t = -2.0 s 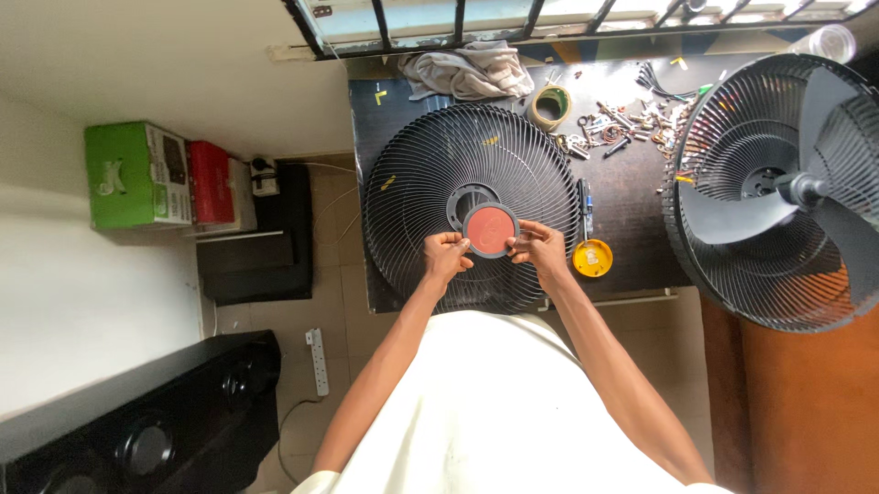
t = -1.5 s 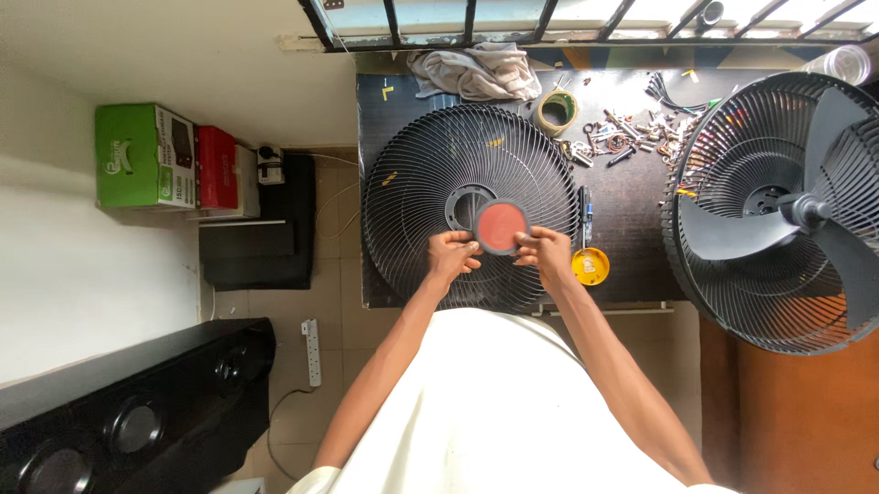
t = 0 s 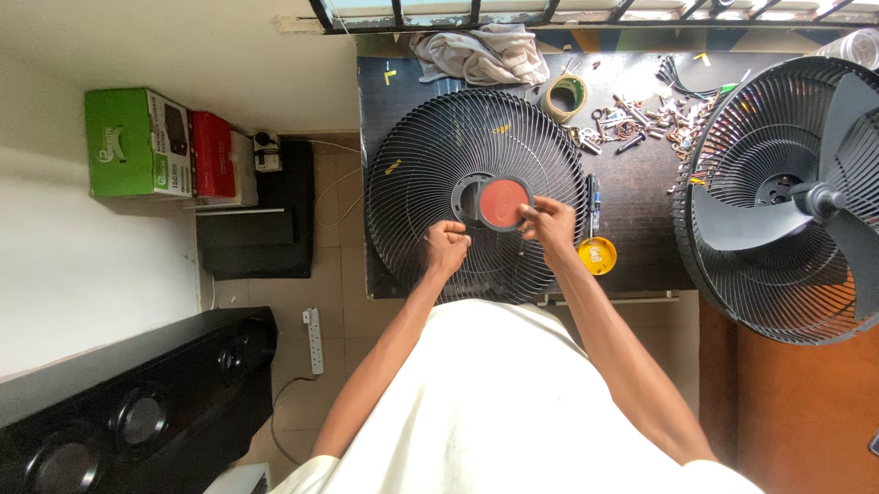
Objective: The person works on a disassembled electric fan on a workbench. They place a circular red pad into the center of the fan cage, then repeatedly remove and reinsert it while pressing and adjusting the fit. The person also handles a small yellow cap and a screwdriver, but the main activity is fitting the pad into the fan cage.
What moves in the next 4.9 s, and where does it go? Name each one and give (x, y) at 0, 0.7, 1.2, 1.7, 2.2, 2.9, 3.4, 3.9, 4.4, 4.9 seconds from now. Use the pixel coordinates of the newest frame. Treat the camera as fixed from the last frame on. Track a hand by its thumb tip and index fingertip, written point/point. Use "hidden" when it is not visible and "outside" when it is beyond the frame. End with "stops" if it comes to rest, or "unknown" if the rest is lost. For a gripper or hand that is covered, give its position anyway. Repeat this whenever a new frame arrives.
round red pad with black rim: (504, 203) (489, 203) (485, 207) (481, 206) (478, 206) (479, 207) (480, 208) (477, 206) (478, 206) (480, 217)
left hand: (467, 238)/(462, 229) (469, 221)/(463, 209) (463, 226)/(455, 220) (462, 224)/(455, 225) (461, 221)/(454, 192) (467, 213)/(456, 190) (459, 207)/(458, 213) (462, 216)/(453, 193) (461, 189)/(461, 188) (464, 198)/(465, 199)
right hand: (522, 209)/(523, 200) (506, 201)/(511, 198) (500, 212)/(512, 198) (498, 210)/(510, 195) (495, 213)/(507, 198) (499, 206)/(506, 198) (505, 206)/(507, 196) (499, 199)/(507, 197) (500, 199)/(504, 192) (497, 193)/(495, 201)

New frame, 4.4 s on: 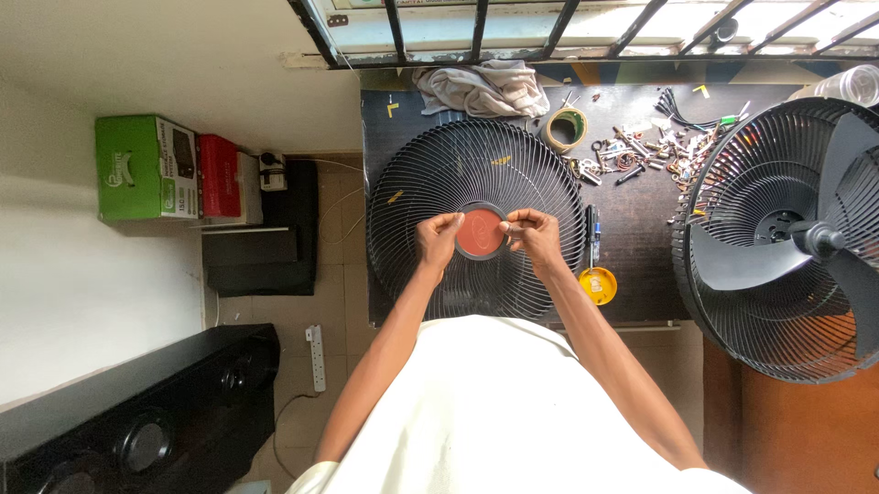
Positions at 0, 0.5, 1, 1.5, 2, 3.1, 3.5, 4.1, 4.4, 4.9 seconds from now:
round red pad with black rim: (479, 232) (481, 242) (480, 248) (491, 215) (484, 213) (482, 226) stops
left hand: (463, 216)/(463, 214) (466, 224)/(467, 225) (468, 227)/(469, 229) (456, 223)/(453, 215) (466, 243)/(466, 229) (455, 247)/(452, 225) (465, 246)/(449, 225) (470, 243)/(455, 210) (479, 251)/(454, 210) (476, 252)/(454, 209)
right hand: (502, 225)/(506, 218) (499, 219)/(497, 227) (492, 219)/(490, 228) (507, 209)/(510, 212) (500, 212)/(500, 212) (497, 229)/(513, 213) stops

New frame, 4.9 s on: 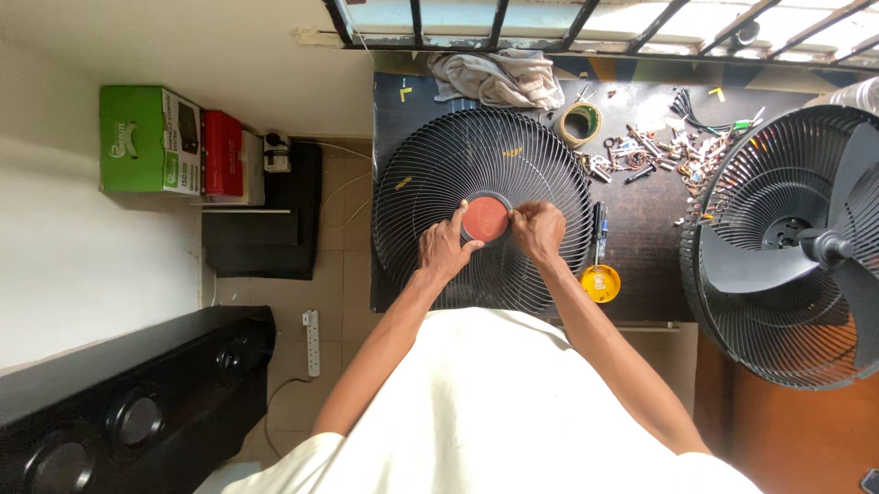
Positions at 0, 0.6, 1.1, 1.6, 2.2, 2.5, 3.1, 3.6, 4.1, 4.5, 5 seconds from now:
right hand: (513, 212)/(517, 208) (510, 211)/(524, 210) (512, 200)/(518, 209) (493, 193)/(531, 204) (507, 206)/(523, 214) (506, 212)/(526, 215) (501, 236)/(522, 219) (505, 242)/(522, 225) stops

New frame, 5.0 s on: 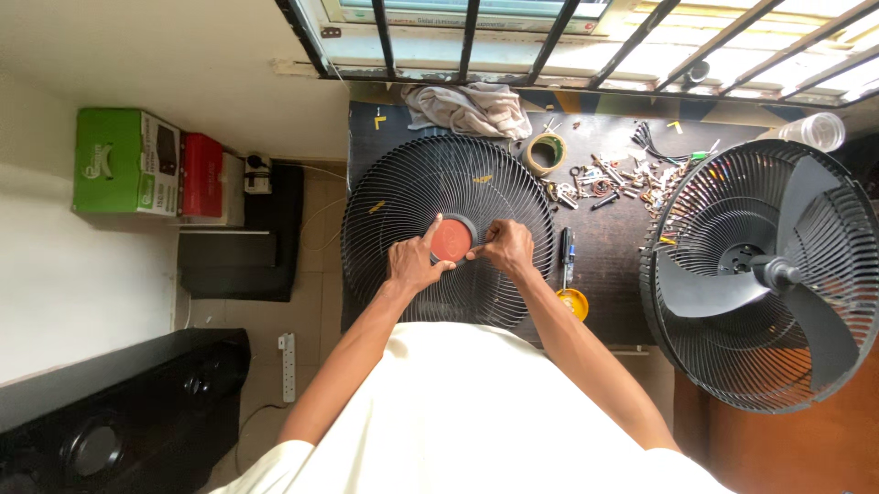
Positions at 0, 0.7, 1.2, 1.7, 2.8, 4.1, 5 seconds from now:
left hand: (456, 269)/(436, 214) (462, 262)/(434, 212) (462, 257)/(438, 208) (465, 259)/(439, 208) (450, 259)/(433, 206) (462, 260)/(411, 200) (463, 259)/(415, 200)
right hand: (470, 257)/(491, 245) (475, 241)/(490, 239) (471, 253)/(491, 237) (472, 251)/(493, 237) (471, 228)/(491, 237) (470, 251)/(485, 259) (468, 248)/(483, 259)

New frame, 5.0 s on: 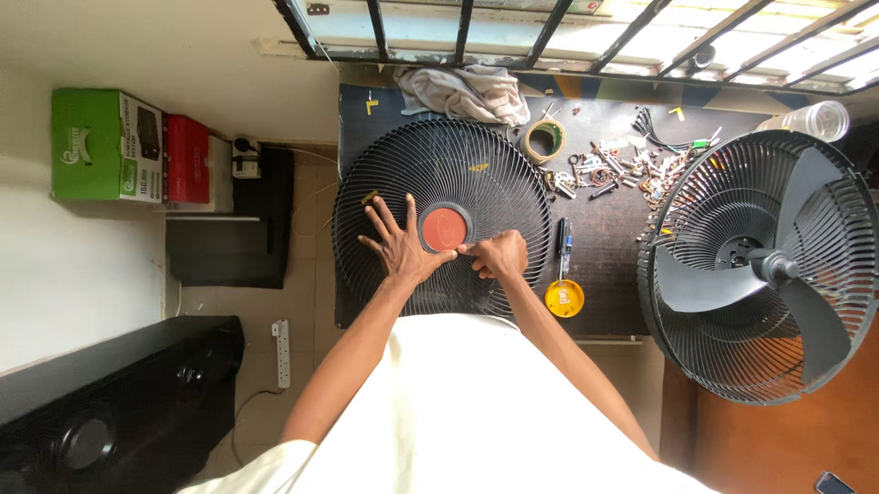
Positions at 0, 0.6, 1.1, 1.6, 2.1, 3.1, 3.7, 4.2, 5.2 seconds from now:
round red pad with black rim: (444, 229) (447, 229) (444, 231) (421, 212) (446, 197) (443, 182) (446, 180) (438, 178) (450, 174)
black front fan cage: (442, 226) (442, 226) (444, 232) (453, 227) (481, 223) (483, 212) stops
left hand: (458, 257)/(408, 195) (452, 271)/(405, 198) (395, 269)/(337, 256) (380, 251)/(333, 260) (416, 233)/(401, 202) (464, 190)/(445, 159) (463, 189)/(444, 147) (457, 184)/(452, 150) (462, 187)/(468, 158)
right hand: (462, 247)/(478, 258) (530, 243)/(539, 240) (527, 239)/(558, 231) (576, 193)/(567, 194) (531, 203)/(507, 210) (516, 213)/(500, 213) (506, 213)/(493, 214) (498, 213)/(487, 212) (511, 207)/(495, 206)

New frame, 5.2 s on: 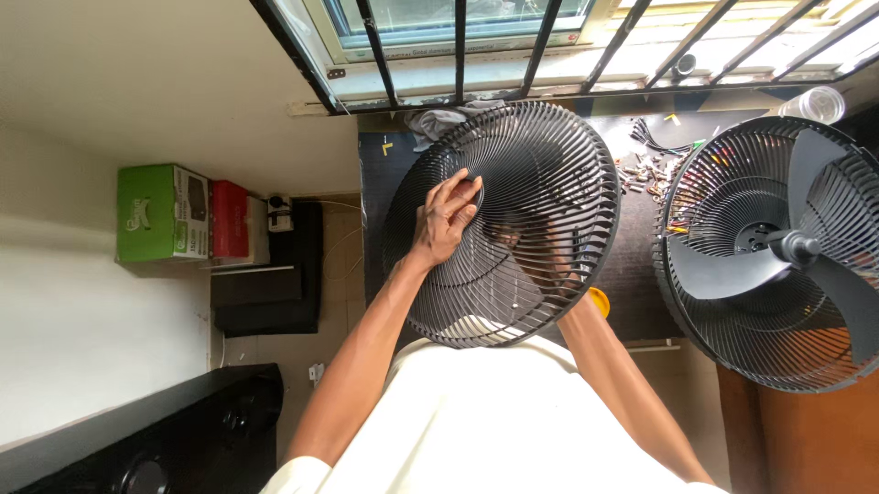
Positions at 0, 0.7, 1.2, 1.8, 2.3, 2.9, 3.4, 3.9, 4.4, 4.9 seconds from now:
round red pad with black rim: (464, 196) hidden hidden hidden (419, 243) (430, 242) (435, 234) (437, 229) hidden hidden
black front fan cage: (500, 222) (497, 223) (502, 217) (435, 215) (417, 239) (429, 237) (435, 234) (443, 228) (486, 219) (501, 223)
left hand: (476, 206)/(479, 181) (476, 207)/(471, 177) (470, 229)/(442, 181) (390, 232)/(410, 204) (371, 256)/(394, 237) (381, 253)/(400, 237) (396, 249)/(413, 234) (410, 249)/(423, 232) (459, 238)/(435, 206) (423, 227)/(449, 194)
right hand: (526, 222)/(510, 223) (537, 216)/(511, 212) (515, 215)/(498, 213) (428, 232)/(427, 208) (430, 247)/(433, 238) (422, 246)/(435, 247) (436, 240)/(444, 239) (432, 237)/(441, 230) (475, 234)/(461, 228) (480, 222)/(465, 219)

